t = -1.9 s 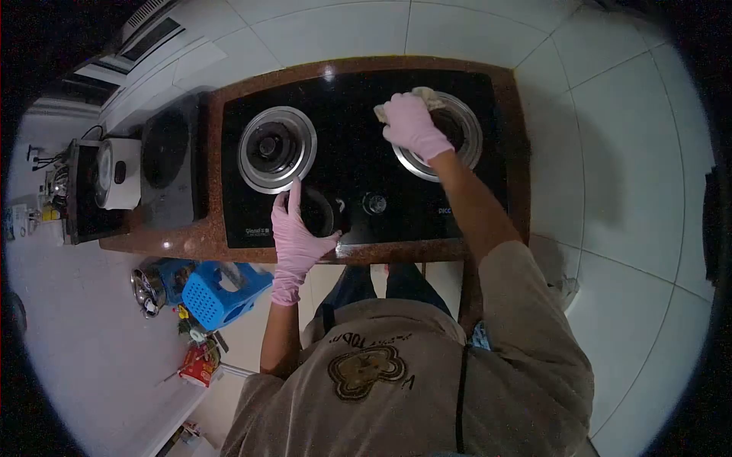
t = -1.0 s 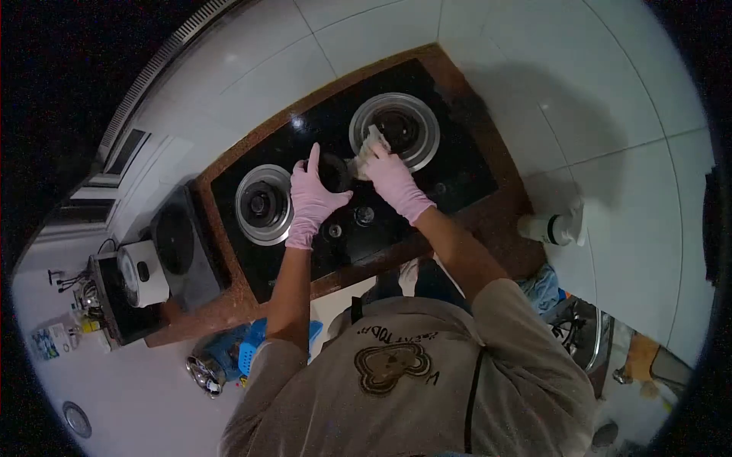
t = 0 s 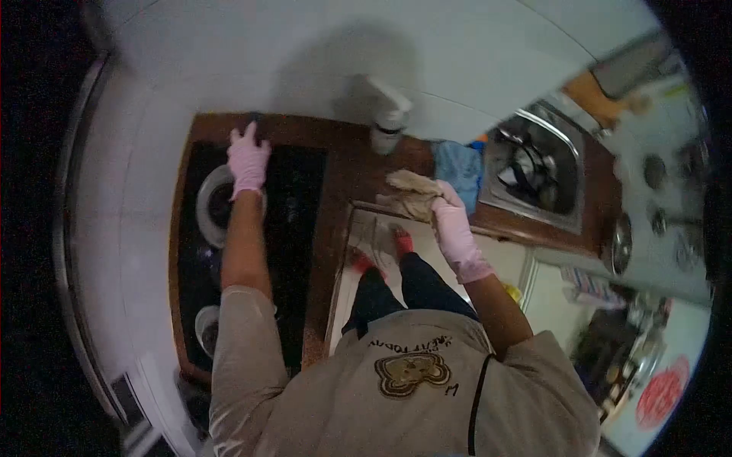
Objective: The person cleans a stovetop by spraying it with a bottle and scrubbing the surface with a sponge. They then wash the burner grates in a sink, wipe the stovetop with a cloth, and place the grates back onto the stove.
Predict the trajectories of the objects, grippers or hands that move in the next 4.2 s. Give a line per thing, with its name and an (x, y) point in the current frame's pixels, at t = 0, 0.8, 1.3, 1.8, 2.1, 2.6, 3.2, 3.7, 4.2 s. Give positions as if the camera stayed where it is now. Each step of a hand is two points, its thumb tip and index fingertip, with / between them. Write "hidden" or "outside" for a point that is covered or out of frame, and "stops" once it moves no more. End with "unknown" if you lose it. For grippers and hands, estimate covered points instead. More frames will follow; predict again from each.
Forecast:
off-white cleaning cloth: (412, 194) (594, 149) (532, 136) (521, 137) (541, 149) (537, 140) (535, 152) (525, 143) (524, 146)
dark scouring pad: (252, 123) (527, 155) hidden hidden hidden hidden hidden hidden hidden
left hand: (264, 143)/(252, 123) (519, 158)/(518, 148) (529, 130)/(526, 133) (533, 153)/(527, 156) (539, 129)/(545, 140) (537, 124)/(541, 135) (526, 136)/(534, 142) (538, 147)/(532, 145) (510, 136)/(515, 141)
right hand: (431, 203)/(423, 190) (602, 147)/(607, 143) (536, 134)/(537, 127) (521, 133)/(516, 133) (542, 138)/(539, 134) (530, 143)/(522, 139) (540, 138)/(531, 135) (528, 136)/(529, 143) (526, 141)/(524, 132)

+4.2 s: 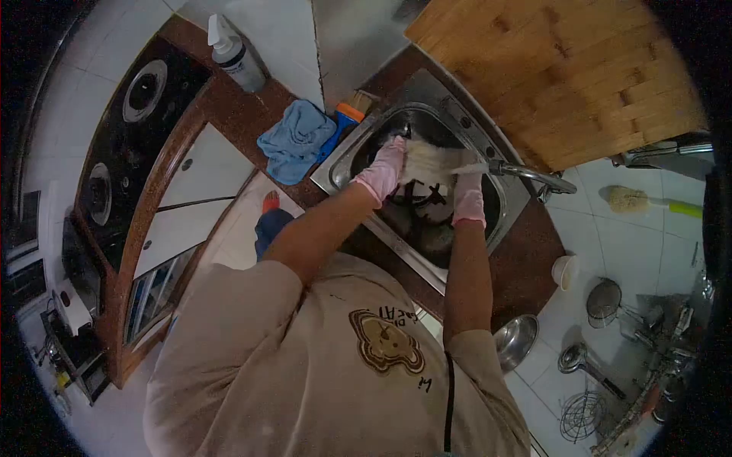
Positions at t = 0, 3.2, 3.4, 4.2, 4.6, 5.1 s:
off-white cleaning cloth: (432, 162) (445, 175) (456, 156) (453, 172) (457, 148) (440, 181)
left hand: (407, 136)/(417, 148) (441, 156)/(438, 154) (448, 155)/(446, 157) (436, 152)/(443, 156) (453, 161)/(452, 161) (435, 156)/(449, 158)
right hand: (445, 161)/(452, 152) (462, 160)/(464, 159) (450, 145)/(451, 140) (453, 153)/(449, 156) (445, 139)/(445, 139) (438, 157)/(441, 160)

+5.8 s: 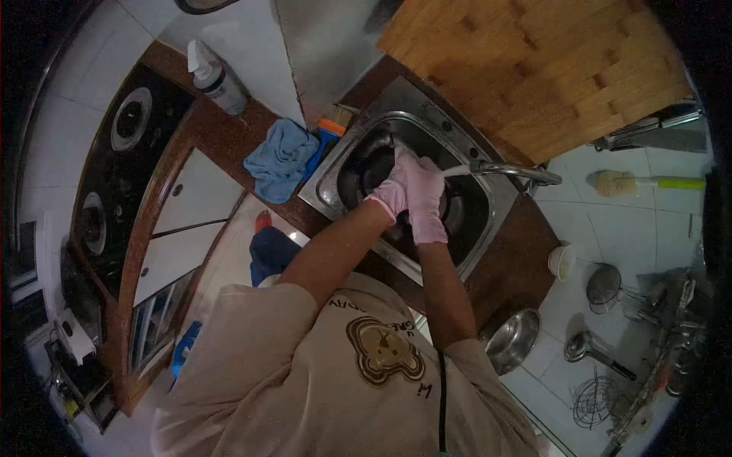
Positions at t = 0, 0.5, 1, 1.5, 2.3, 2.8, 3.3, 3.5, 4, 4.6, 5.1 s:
off-white cleaning cloth: (403, 153) (415, 182) (405, 149) (420, 172) (414, 169) (423, 161) (432, 192) (452, 185) (449, 178) (447, 172) (426, 164)
left hand: (426, 158)/(429, 158) (401, 154)/(411, 161) (435, 179)/(431, 169) (411, 146)/(405, 152) (412, 150)/(412, 154) (416, 156)/(433, 170) (423, 227)/(448, 204) (441, 211)/(445, 190) (462, 172)/(460, 162) (446, 188)/(443, 169) (430, 187)/(431, 179)
right hand: (406, 155)/(412, 163) (429, 164)/(431, 169) (414, 152)/(422, 159) (436, 150)/(433, 157) (437, 161)/(411, 156) (417, 162)/(420, 160) (378, 162)/(378, 156) (224, 202)/(224, 194) (287, 186)/(283, 172) (337, 155)/(330, 138) (419, 141)/(413, 144)

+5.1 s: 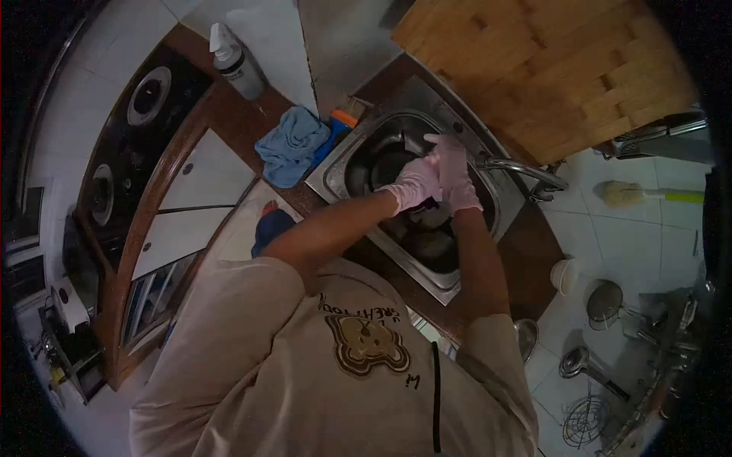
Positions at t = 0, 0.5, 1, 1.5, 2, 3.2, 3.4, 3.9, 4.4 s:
off-white cleaning cloth: (435, 162) (420, 195) (364, 182) (146, 156) (134, 135) (162, 101) (161, 101) (170, 77) (160, 77)
left hand: (436, 186)/(438, 178) (413, 205)/(412, 199) (355, 175)/(355, 183) (138, 156)/(145, 150) (126, 136)/(128, 132) (125, 133)/(110, 129) (133, 137)/(113, 133) (133, 140)/(113, 131) unknown
right hand: (429, 138)/(423, 141) (416, 190)/(421, 191) (383, 164)/(376, 147) (155, 145)/(154, 135) (137, 135)/(146, 126) (158, 109)/(160, 89) (155, 110)/(157, 89) (164, 81)/(159, 73) (155, 74)/(152, 76)

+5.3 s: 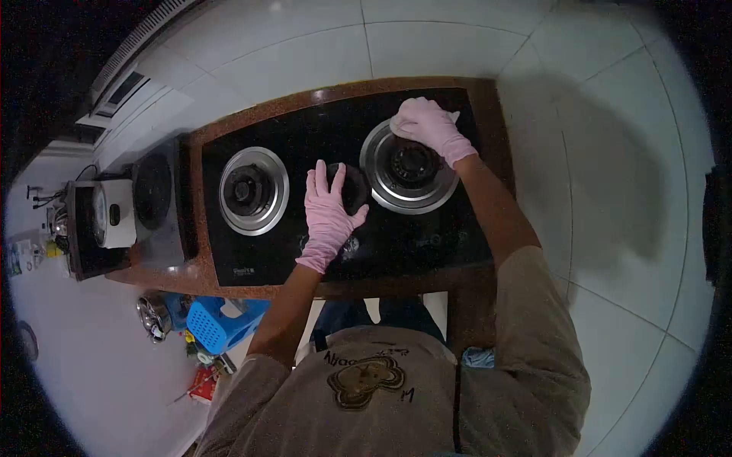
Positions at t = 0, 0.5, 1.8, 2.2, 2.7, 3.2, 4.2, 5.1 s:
off-white cleaning cloth: (412, 121) (434, 219) (372, 156) (375, 162) (444, 196) (459, 201) (343, 217) (283, 198)
black burner ring: (343, 189) (345, 189) (327, 187) (328, 187) (326, 188) (324, 188) (378, 207) (320, 228)
left hand: (362, 208)/(342, 164) (363, 209)/(340, 164) (344, 207)/(311, 162) (345, 206)/(313, 161) (344, 210)/(311, 157) (341, 216)/(316, 155) (354, 184)/(387, 166) (296, 207)/(329, 192)
right hand: (404, 129)/(406, 124) (425, 211)/(437, 188) (368, 194)/(369, 165) (366, 189)/(369, 161) (441, 209)/(444, 199) (446, 218)/(452, 201) (364, 212)/(361, 184) (309, 201)/(305, 185)

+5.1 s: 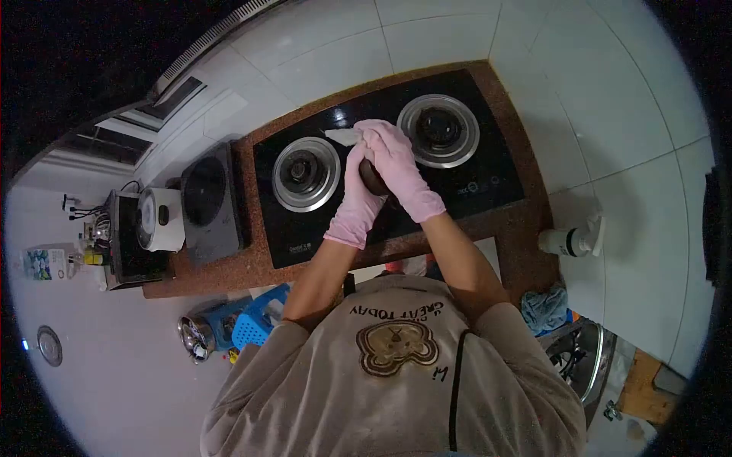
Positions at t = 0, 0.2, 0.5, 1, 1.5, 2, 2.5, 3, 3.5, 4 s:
off-white cleaning cloth: (347, 137) (387, 137) (377, 158) (472, 171) (514, 174) stops
black burner ring: (375, 174) (384, 175) (375, 161) (424, 150) (447, 121) (445, 125) (445, 124) (443, 122) (446, 125) (448, 127)
left hand: (356, 147)/(380, 139) (356, 157)/(387, 148) (347, 152)/(378, 143) (435, 157)/(417, 128) (453, 141)/(441, 84) (456, 143)/(446, 93) (458, 142)/(445, 94) (460, 138)/(430, 104) (451, 144)/(442, 94) (442, 150)/(456, 102)
right hand: (368, 135)/(363, 127) (403, 119)/(391, 125) (396, 162)/(399, 139) (483, 168)/(480, 161) (495, 172)/(503, 157) stops

